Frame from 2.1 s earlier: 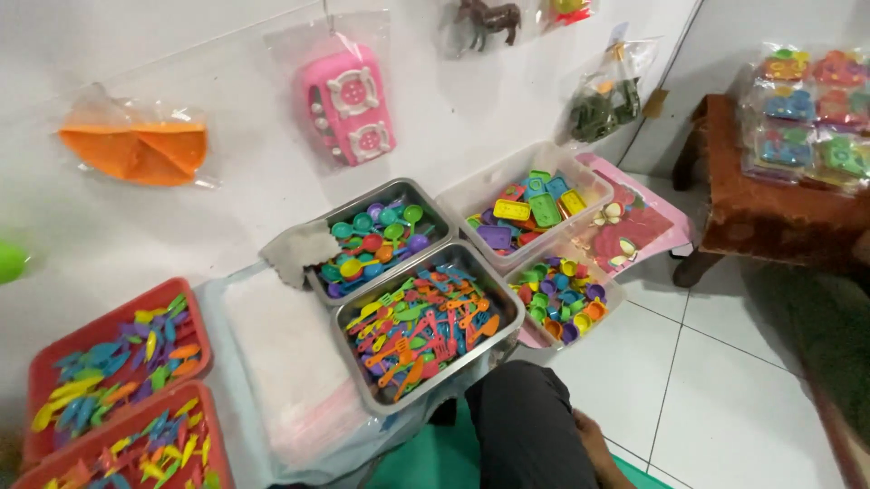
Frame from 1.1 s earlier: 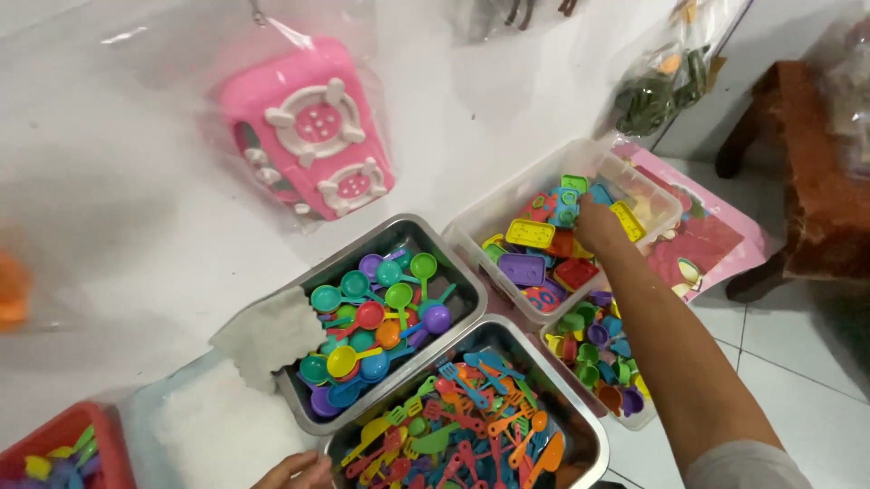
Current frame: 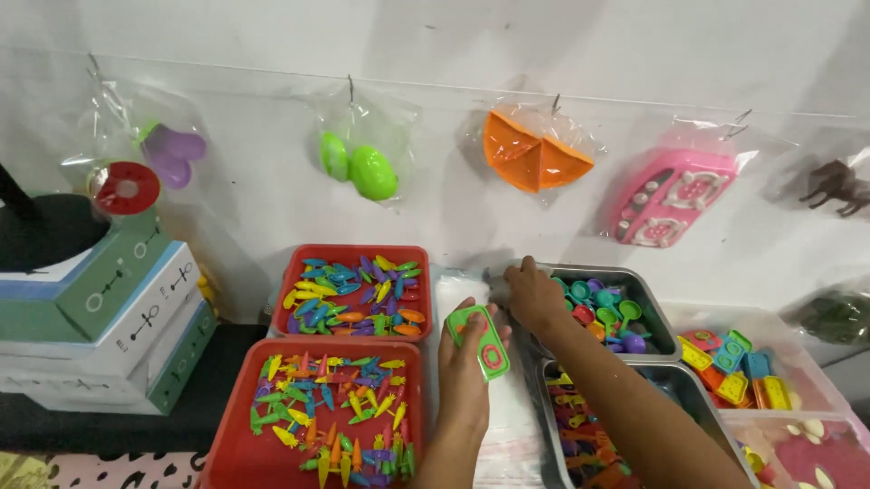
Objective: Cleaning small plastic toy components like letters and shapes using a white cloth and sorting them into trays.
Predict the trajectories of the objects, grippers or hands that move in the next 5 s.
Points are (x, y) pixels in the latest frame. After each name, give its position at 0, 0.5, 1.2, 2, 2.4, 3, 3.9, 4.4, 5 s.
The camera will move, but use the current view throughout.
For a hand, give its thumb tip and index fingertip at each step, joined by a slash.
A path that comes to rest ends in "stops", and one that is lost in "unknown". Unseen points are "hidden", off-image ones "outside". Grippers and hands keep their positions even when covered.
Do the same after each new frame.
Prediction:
small green toy stove with red burners: (478, 342) (485, 348) (515, 362) (553, 379) (506, 356) (499, 346) (525, 337) hidden hidden
grey-white cloth with purple underside: (500, 288) (578, 296) (527, 362) (533, 352) (506, 375) (507, 413) (513, 385) (527, 377) (527, 373)
left hand: (478, 320)/(473, 299) (460, 319)/(475, 300) (518, 346)/(549, 331) (514, 346)/(544, 357) (463, 329)/(502, 310) (445, 336)/(482, 309) (479, 337)/(517, 309) (500, 342)/(536, 322) (503, 345)/(544, 337)
right hand: (518, 295)/(512, 278) (599, 289)/(582, 289) (567, 410)/(550, 360) (562, 391)/(550, 359) (544, 406)/(535, 371) (544, 439)/(512, 390) (550, 421)/(532, 360) (564, 414)/(541, 350) (556, 415)/(531, 348)

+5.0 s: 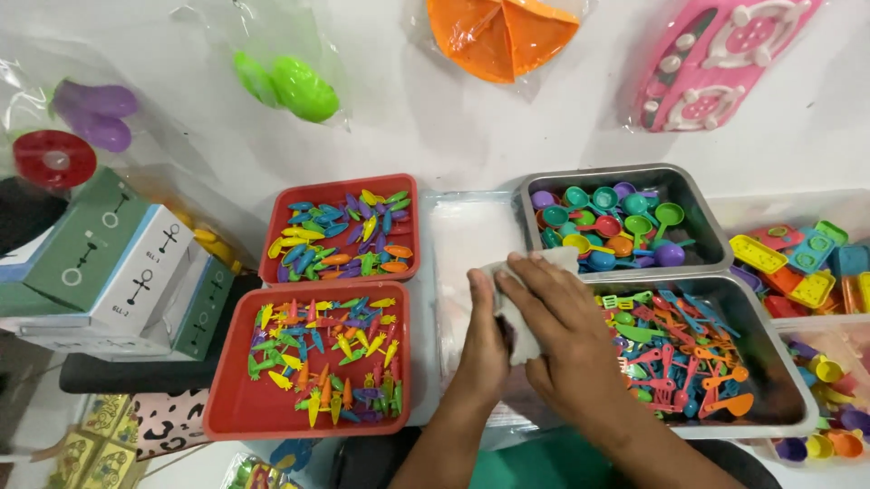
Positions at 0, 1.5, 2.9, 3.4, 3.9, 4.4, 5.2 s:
small green toy stove with red burners: hidden (498, 315) (471, 290) (496, 329) (466, 296) (448, 296) (466, 286)
grey-white cloth with purple underside: (525, 302) (611, 262) (506, 320) (522, 310) (509, 331) (477, 350) (492, 341)
left hand: (469, 281)/(529, 262) (455, 271)/(501, 296) (433, 268)/(490, 244) (461, 275)/(509, 264) (423, 269)/(481, 234) (391, 285)/(426, 271) (412, 310)/(470, 257)
right hand: (538, 352)/(499, 282) (615, 270)/(608, 241) (542, 375)/(494, 313) (541, 348)/(516, 299) (531, 373)/(498, 321) (503, 395)/(471, 344) (496, 379)/(484, 331)

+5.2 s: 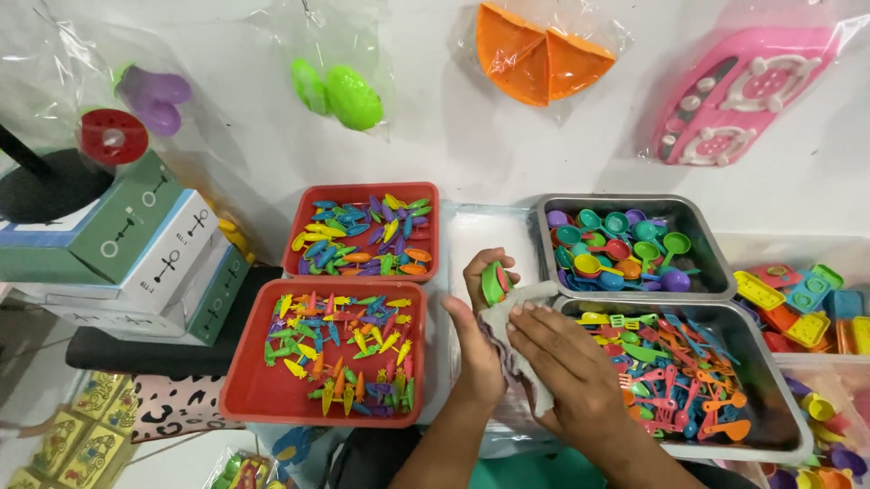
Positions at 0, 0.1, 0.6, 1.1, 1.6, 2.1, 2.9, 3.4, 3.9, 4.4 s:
small green toy stove with red burners: (495, 285) (500, 278) hidden hidden hidden (522, 319) (501, 288) (479, 292) (484, 300) (504, 308)
grey-white cloth with purple underside: (515, 340) (512, 330) (543, 304) (534, 301) (542, 304) (558, 302) (520, 325) (512, 337) (526, 325) (538, 314)
left hand: (444, 303)/(499, 259) (450, 306)/(513, 254) (512, 300)/(548, 305) (501, 295)/(549, 302) (495, 287)/(534, 320) (516, 296)/(549, 291) (466, 285)/(516, 248) (421, 284)/(475, 244) (432, 293)/(489, 249) (462, 293)/(519, 258)
right hand: (516, 377)/(509, 329) (520, 367)/(510, 318) (553, 347)/(533, 289) (535, 345)/(522, 308) (551, 349)/(529, 297) (558, 331)/(544, 296) (528, 363)/(511, 321) (525, 374)/(509, 329) (538, 367)/(526, 317) (549, 353)/(534, 306)

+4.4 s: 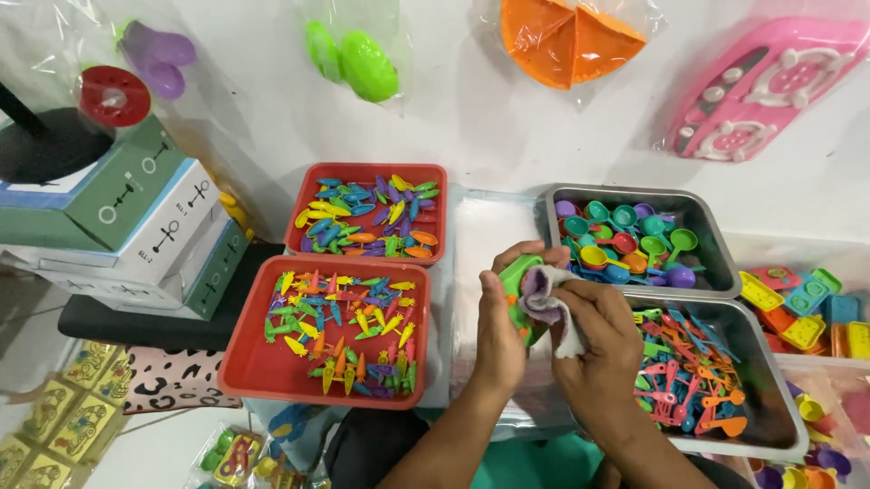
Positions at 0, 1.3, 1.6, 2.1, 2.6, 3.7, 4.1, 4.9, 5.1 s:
small green toy stove with red burners: (518, 293) (551, 320) (496, 277) (521, 293) (534, 313) (495, 293) (505, 287) (498, 289) (522, 295)
grey-white cloth with purple underside: (551, 302) (562, 288) (514, 341) (536, 319) (558, 299) (545, 318) (534, 331) (572, 333) (604, 280)
left hand: (476, 276)/(535, 243) (518, 280)/(569, 259) (448, 251)/(495, 223) (482, 256)/(537, 233) (501, 265)/(549, 243) (458, 243)/(510, 229) (479, 245)/(514, 232) (461, 243)/(501, 229) (490, 250)/(531, 236)
right hand: (560, 342)/(548, 293) (571, 333)/(557, 284) (533, 375)/(503, 327) (550, 346)/(528, 301) (568, 336)/(554, 284) (554, 344)/(540, 302) (541, 365)/(526, 327) (575, 330)/(563, 308) (601, 298)/(594, 275)

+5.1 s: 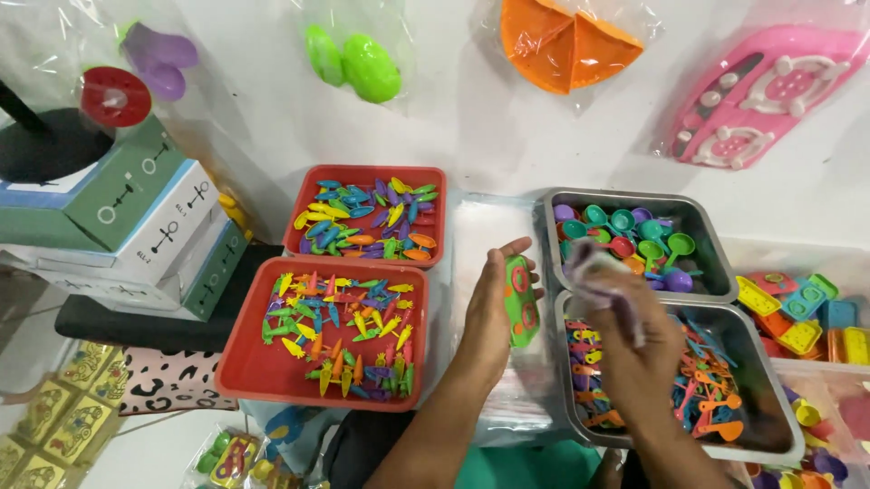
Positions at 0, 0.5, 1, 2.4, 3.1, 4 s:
small green toy stove with red burners: (521, 300) hidden hidden (490, 303) hidden (511, 295)
grey-white cloth with purple underside: (602, 285) (563, 326) (538, 330) (540, 344) (545, 323) (523, 351)
left hand: (488, 255)/(529, 241) (520, 262)/(556, 266) (501, 268)/(522, 247) (433, 249)/(496, 237) (496, 275)/(552, 266) (466, 260)/(538, 253)
right hand: (599, 304)/(592, 281) (576, 295)/(588, 282) (541, 331)/(543, 294) (545, 352)/(535, 315) (557, 339)/(542, 290) (549, 358)/(527, 314)

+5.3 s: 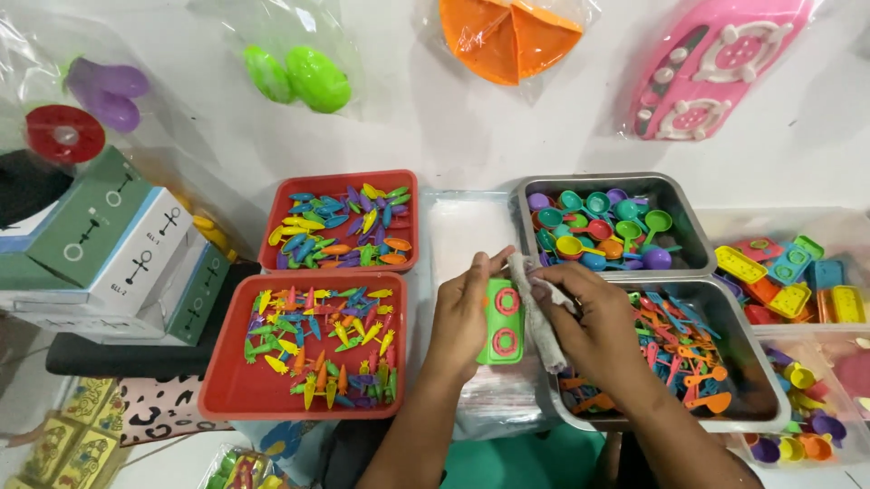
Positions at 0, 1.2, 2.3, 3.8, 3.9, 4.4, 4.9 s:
small green toy stove with red burners: (503, 321) (493, 305) (526, 276) (510, 285) (518, 291) (509, 287) (524, 294)
grey-white cloth with purple underside: (537, 312) (553, 293) (548, 332) (521, 315) (542, 300) (537, 312) (543, 309)
left hand: (485, 257)/(517, 269) (480, 260)/(487, 232) (495, 269)/(519, 269) (484, 273)/(529, 270) (488, 274)/(533, 272) (482, 272)/(528, 269) (485, 280)/(528, 275)
right hand: (543, 295)/(526, 281) (540, 282)/(545, 256) (543, 321)/(528, 290) (525, 324)/(514, 300) (531, 318)/(523, 290) (536, 317)/(526, 294) (523, 318)/(519, 298)

